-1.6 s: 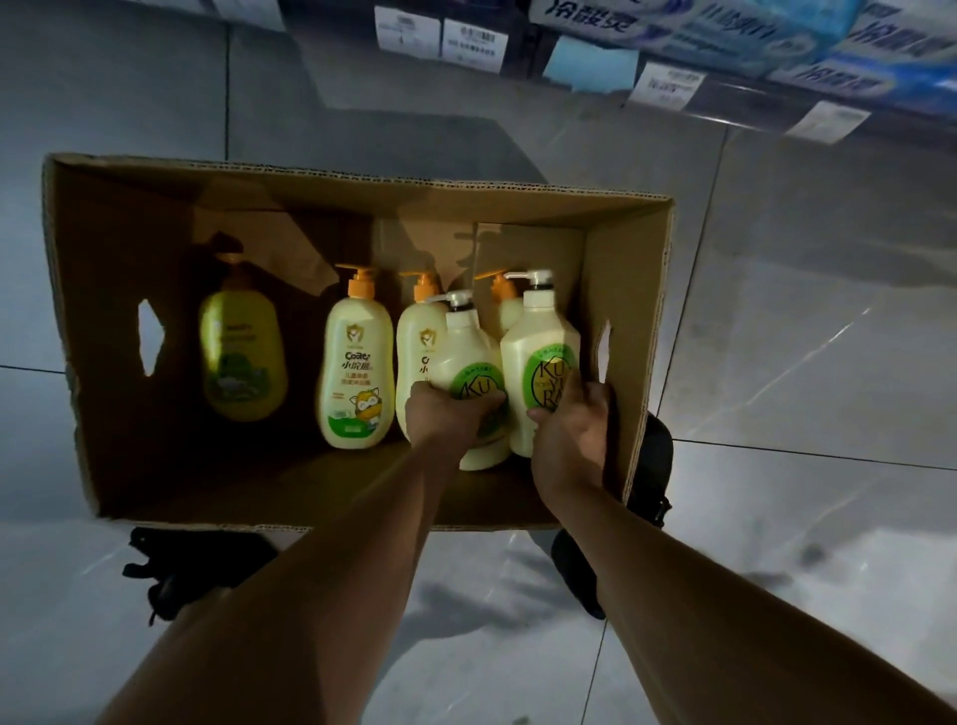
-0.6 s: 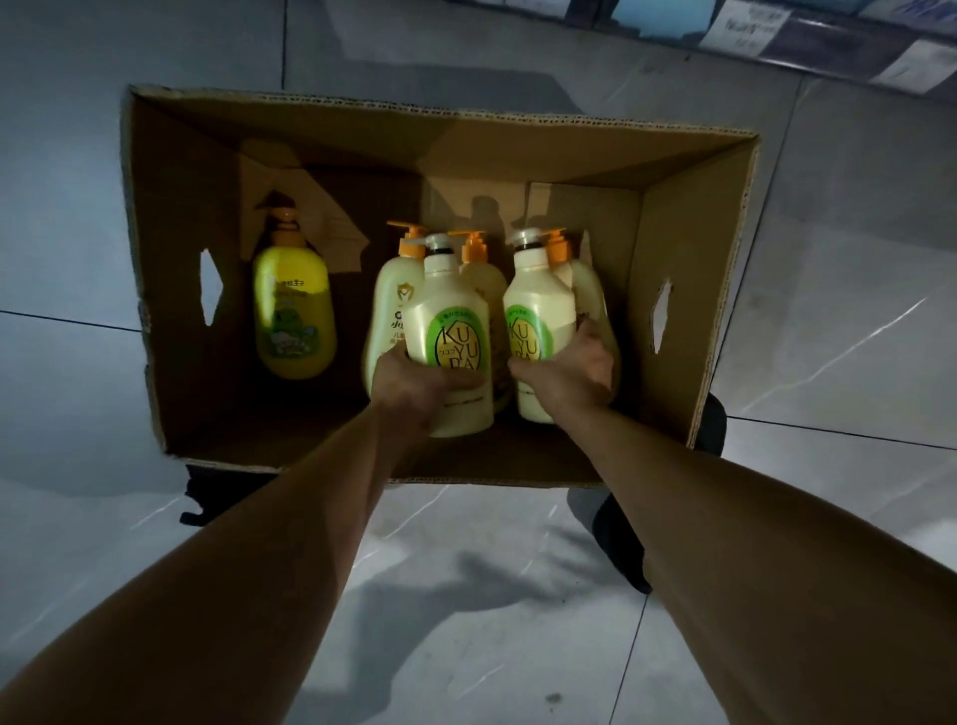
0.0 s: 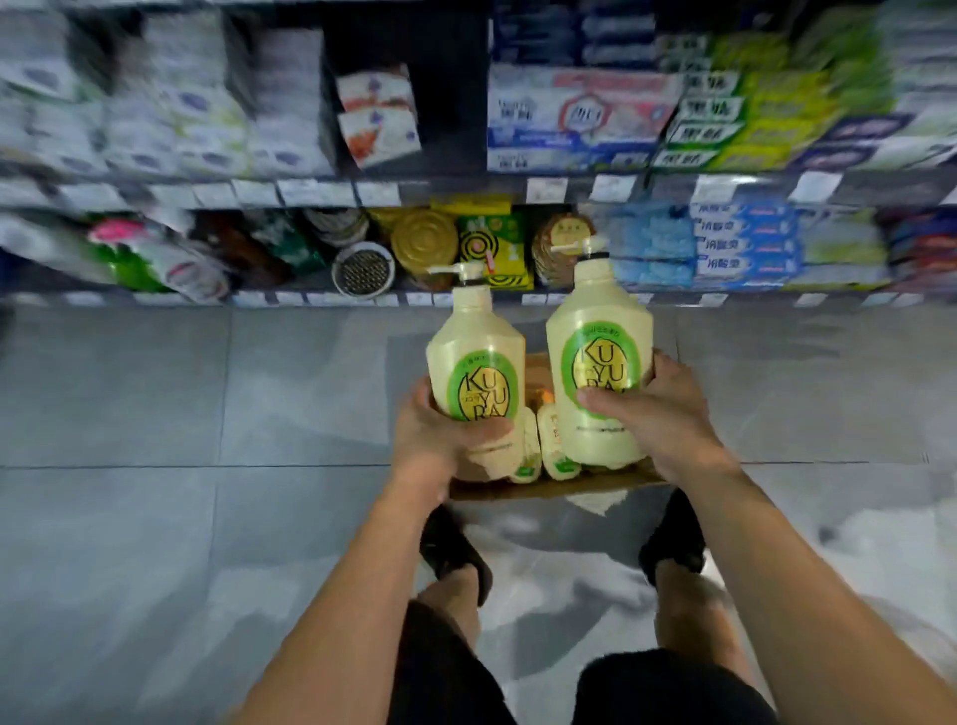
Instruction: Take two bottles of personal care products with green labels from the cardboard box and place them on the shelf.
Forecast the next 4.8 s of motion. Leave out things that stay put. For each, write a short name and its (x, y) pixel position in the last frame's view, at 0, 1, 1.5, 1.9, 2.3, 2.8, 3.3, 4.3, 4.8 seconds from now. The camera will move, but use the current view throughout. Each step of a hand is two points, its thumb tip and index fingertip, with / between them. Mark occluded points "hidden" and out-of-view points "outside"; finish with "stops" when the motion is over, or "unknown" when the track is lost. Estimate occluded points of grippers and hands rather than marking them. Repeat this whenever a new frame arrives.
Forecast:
cream KUYURA pump bottle with green label: (477, 381) hidden hidden hidden hidden outside outside outside outside
cream KUYURA pump bottle with green label: (601, 363) hidden hidden hidden hidden outside outside outside outside

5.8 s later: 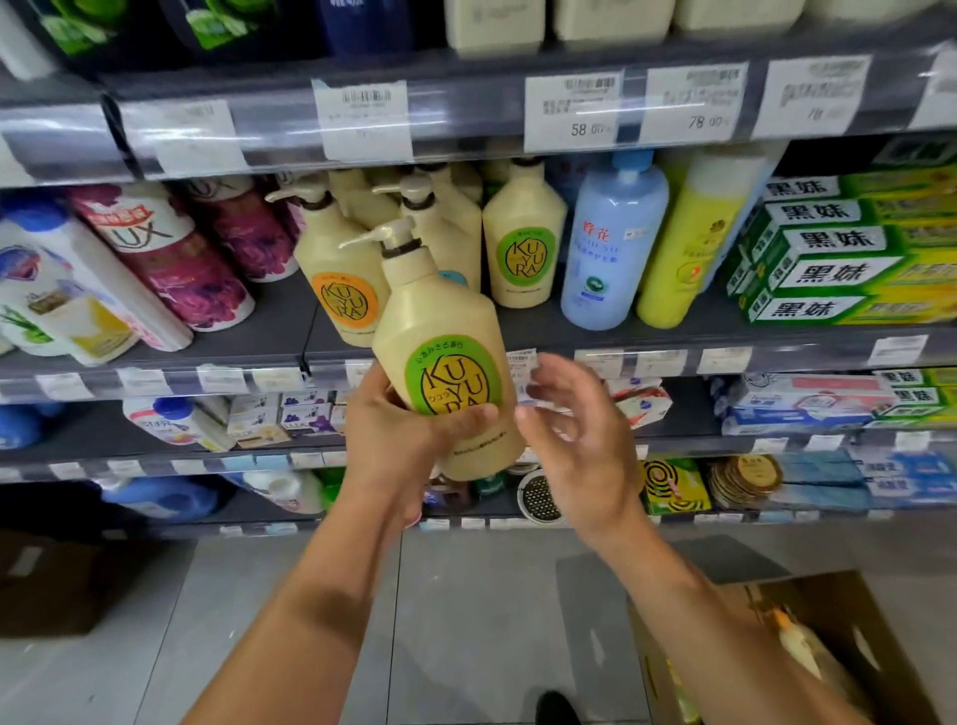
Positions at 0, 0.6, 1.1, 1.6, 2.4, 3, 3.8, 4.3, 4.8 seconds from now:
cream KUYURA pump bottle with green label: (446, 366) (530, 273) (527, 257) (528, 264) stops
left hand: (500, 426)/(448, 368) (564, 333)/(509, 281) (445, 331)/(424, 326) (452, 324)/(430, 314) (482, 328)/(414, 312) (425, 344)/(388, 342) (399, 325)/(347, 316) (404, 326)/(342, 317) (402, 334)/(317, 311)
right hand: (512, 405)/(538, 358) (509, 329)/(576, 294) (483, 319)/(565, 282) (480, 326)/(568, 286) (485, 330)/(559, 302) (485, 327)/(554, 308) (491, 329)/(551, 314) (483, 326)/(552, 312) (493, 335)/(554, 311)

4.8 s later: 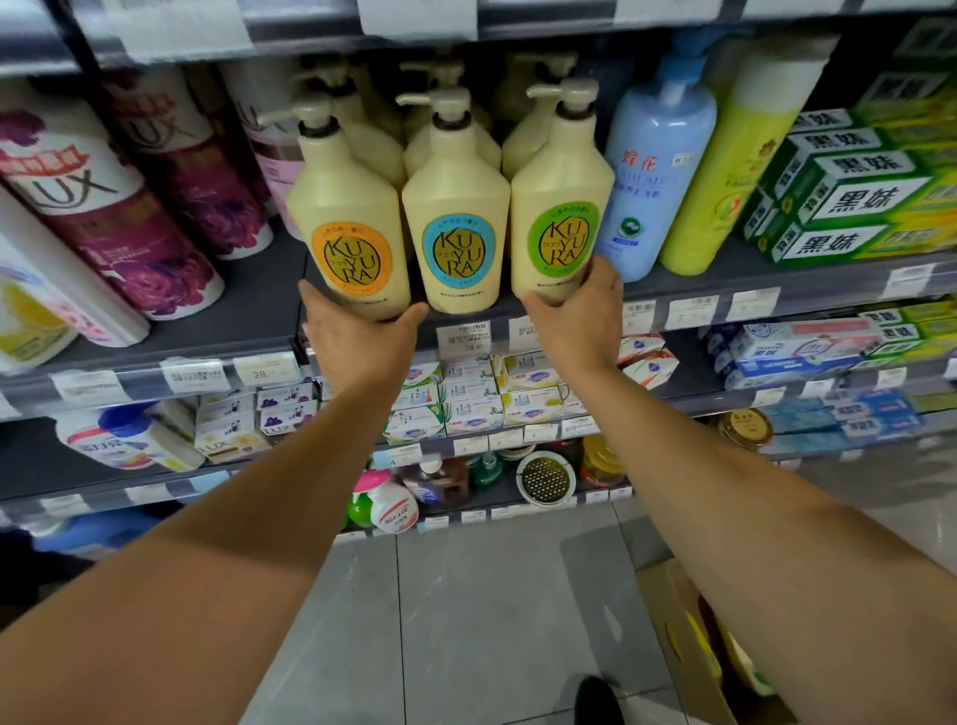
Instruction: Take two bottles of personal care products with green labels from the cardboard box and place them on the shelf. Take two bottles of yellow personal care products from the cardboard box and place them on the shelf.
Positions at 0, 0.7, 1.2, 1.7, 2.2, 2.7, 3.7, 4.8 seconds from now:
pale yellow Coati bottle with orange pump: hidden hidden (745, 638) (745, 638) (745, 638) (745, 638) (762, 628) hidden
pale yellow Coati bottle with orange pump: hidden (816, 605) (816, 605) (816, 605) (816, 605) (816, 605) (833, 591) hidden
left hand: (420, 300)/(311, 281) outside outside outside (870, 668)/(832, 653) (775, 647)/(732, 635) (787, 621)/(727, 613) unknown
right hand: (521, 293)/(584, 262) outside outside outside (944, 671)/(922, 651) (842, 629)/(838, 593) (819, 606)/(837, 570) unknown

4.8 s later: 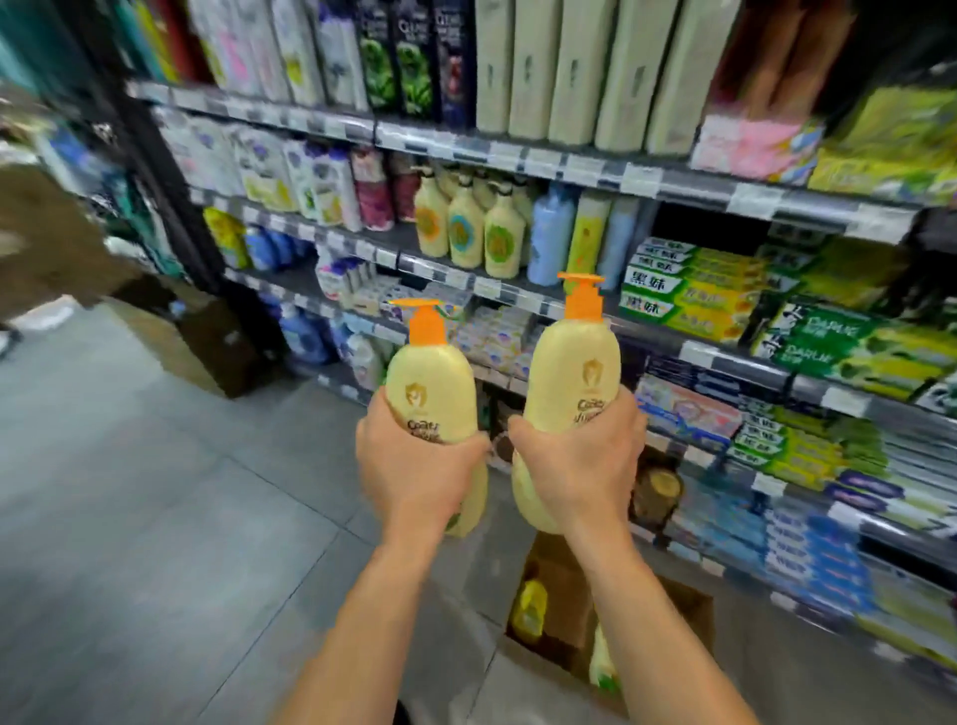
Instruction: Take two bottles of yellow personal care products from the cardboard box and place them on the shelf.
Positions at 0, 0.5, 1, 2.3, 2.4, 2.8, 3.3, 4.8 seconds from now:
pale yellow Coati bottle with orange pump: (435, 426) (136, 360) (3, 299) (165, 218) (186, 223) (240, 251) (245, 259) (274, 251)
pale yellow Coati bottle with orange pump: (570, 411) (323, 341) (151, 274) (209, 224) (232, 235) (281, 256) (297, 259) (323, 232)
left hand: (487, 432)/(421, 398) (207, 357)/(134, 334) (69, 296)/(1, 276) (182, 228)/(171, 211) (204, 237)/(190, 218) (256, 262)/(246, 246) (261, 265)/(251, 254) (288, 253)/(279, 240)
right hand: (513, 416)/(597, 385) (274, 348)/(363, 314) (119, 282)/(199, 258) (197, 232)/(236, 230) (219, 244)/(252, 240) (267, 258)/(294, 255) (285, 262)/(307, 258) (293, 283)/(303, 278)

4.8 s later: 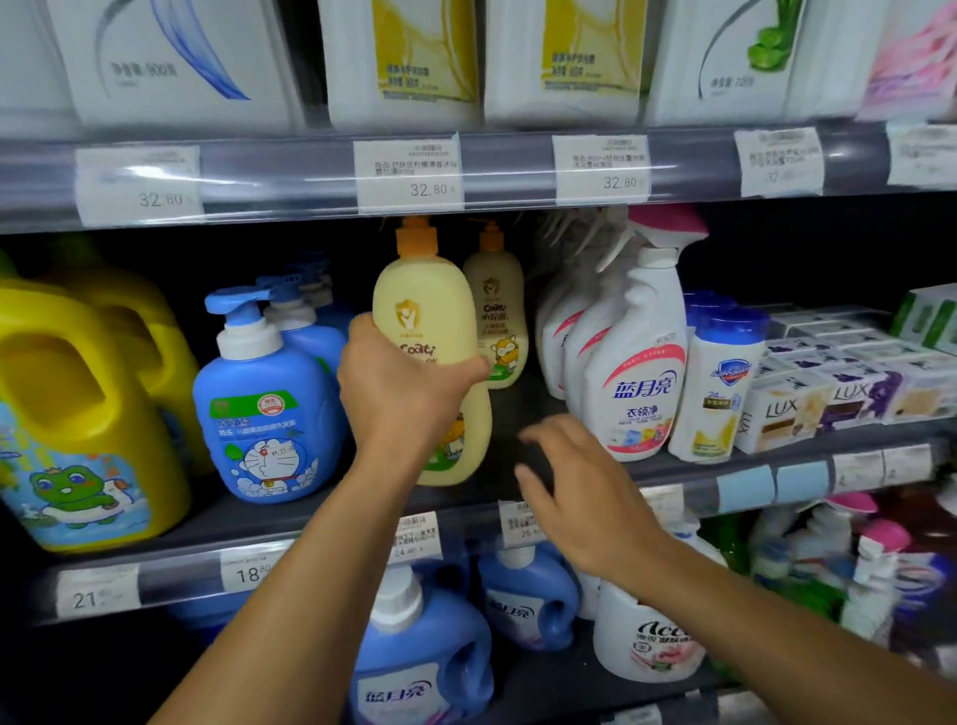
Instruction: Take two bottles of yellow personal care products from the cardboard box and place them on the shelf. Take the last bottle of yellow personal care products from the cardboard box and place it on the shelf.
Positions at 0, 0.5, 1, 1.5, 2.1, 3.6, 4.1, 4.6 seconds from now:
pale yellow Coati bottle with orange pump: (432, 363) (485, 346) (493, 338) (497, 332) (500, 330) hidden hidden hidden
left hand: (488, 351)/(404, 327) (538, 342)/(453, 322) (522, 395)/(472, 361) (512, 392)/(475, 355) (519, 392)/(445, 344) unknown
right hand: (521, 464)/(521, 435) (534, 541)/(539, 479) (535, 548)/(539, 480) stops

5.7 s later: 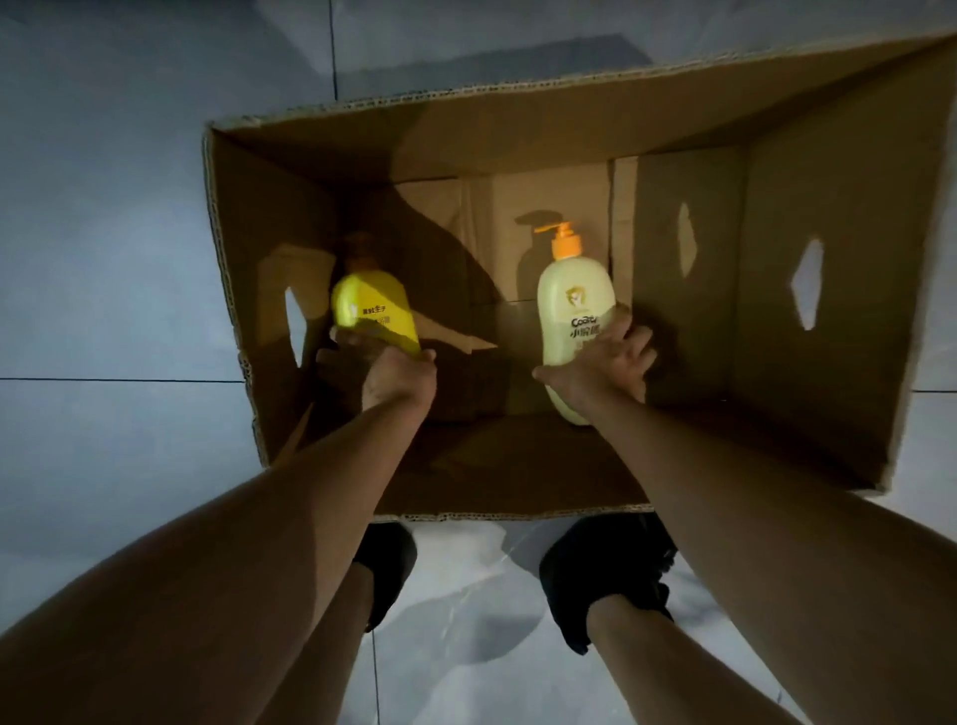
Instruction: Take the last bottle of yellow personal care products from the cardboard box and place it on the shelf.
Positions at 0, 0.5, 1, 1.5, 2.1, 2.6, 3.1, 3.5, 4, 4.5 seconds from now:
pale yellow Coati bottle with orange pump: (577, 332) (599, 325) hidden hidden hidden hidden hidden hidden hidden hidden
bright yellow bottle with brown pump: (375, 321) (400, 326) hidden hidden hidden hidden hidden hidden hidden hidden
left hand: (433, 348)/(385, 345) (464, 353)/(368, 339) unknown
right hand: (537, 373)/(622, 310) (543, 356)/(641, 304) unknown

